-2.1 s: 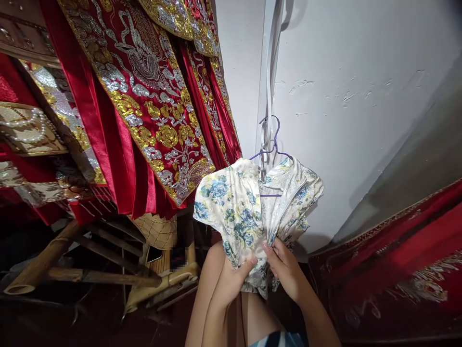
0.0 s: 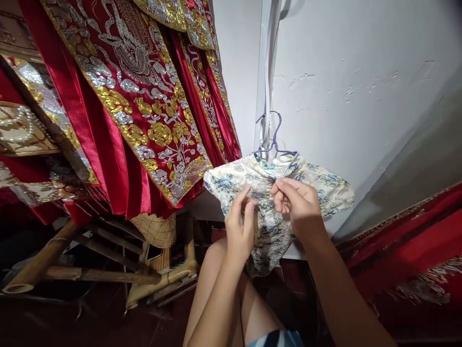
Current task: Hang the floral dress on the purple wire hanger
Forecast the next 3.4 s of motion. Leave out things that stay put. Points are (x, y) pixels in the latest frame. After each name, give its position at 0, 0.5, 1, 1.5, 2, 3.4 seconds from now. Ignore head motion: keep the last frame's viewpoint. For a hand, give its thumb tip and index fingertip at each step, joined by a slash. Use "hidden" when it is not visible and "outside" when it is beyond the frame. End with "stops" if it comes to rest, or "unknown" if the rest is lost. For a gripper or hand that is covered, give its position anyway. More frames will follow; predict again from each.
white and blue floral dress: (269, 207) (276, 203) (273, 212) (287, 239) (286, 275) (270, 239)
left hand: (251, 206)/(250, 189) (259, 167)/(262, 170) (204, 199)/(206, 200) (254, 220)/(258, 228) (300, 247)/(303, 248) (230, 223)/(231, 231)
right hand: (276, 180)/(272, 195) (268, 197)/(267, 208) (260, 246)/(260, 261) (280, 246)/(283, 264) (287, 221)/(278, 239) (302, 194)/(305, 203)

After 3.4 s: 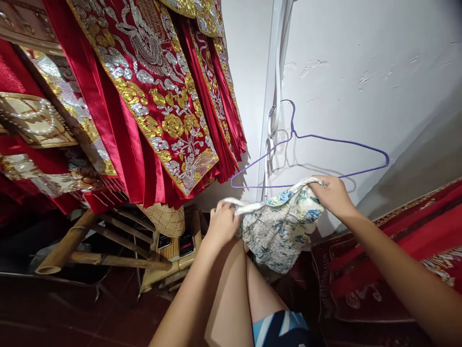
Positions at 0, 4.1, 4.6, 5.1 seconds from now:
white and blue floral dress: (279, 227) (260, 206) (264, 210) (276, 205)
purple wire hanger: (300, 154) (281, 144) (280, 148) (276, 147)
left hand: (239, 213)/(240, 220) (256, 236)/(248, 226) (257, 237)/(252, 226) (273, 240)/(278, 237)
right hand: (311, 185)/(314, 193) (282, 222)/(278, 238) (277, 227)/(274, 236) (269, 233)/(271, 245)

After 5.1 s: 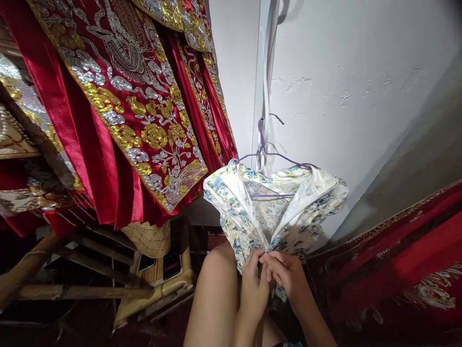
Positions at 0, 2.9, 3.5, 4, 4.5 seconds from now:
white and blue floral dress: (269, 220) (286, 282) (275, 275) (251, 230) (269, 231)
left hand: (266, 260)/(272, 257) (281, 265)/(285, 270) (255, 249)/(250, 260) (206, 212)/(212, 211) (227, 181)/(231, 168)
right hand: (262, 254)/(264, 268) (291, 246)/(274, 264) (278, 253)/(274, 248) (272, 186)/(272, 192) (288, 197)/(295, 205)

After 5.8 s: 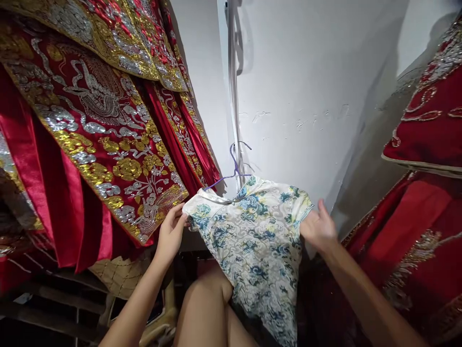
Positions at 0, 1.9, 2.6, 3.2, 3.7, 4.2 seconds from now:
white and blue floral dress: (254, 246) (250, 241) (230, 247) (223, 253) (229, 256) (236, 242)
left hand: (188, 212)/(186, 204) (217, 258)/(216, 245) (235, 290)/(226, 269) (228, 297)/(212, 273) (229, 298)/(216, 274) (225, 286)/(207, 275)

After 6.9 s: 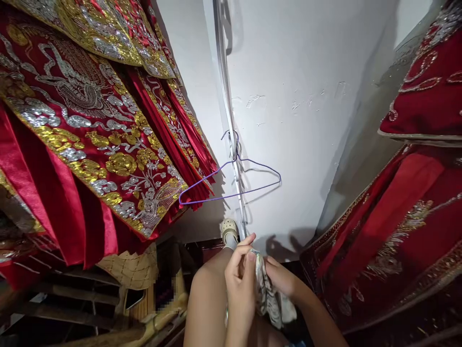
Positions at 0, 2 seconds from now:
white and blue floral dress: (269, 294) (244, 257)
right hand: (252, 252)/(244, 264) (255, 200)/(251, 201)

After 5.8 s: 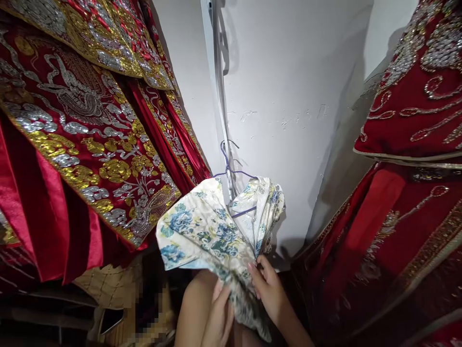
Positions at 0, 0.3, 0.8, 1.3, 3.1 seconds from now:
white and blue floral dress: (230, 241) (230, 241) (237, 240) (250, 242) (239, 231)
right hand: (248, 264)/(253, 275) (249, 265)/(260, 280) (262, 262)/(269, 283) (259, 291)/(267, 315) (235, 264)/(245, 278)

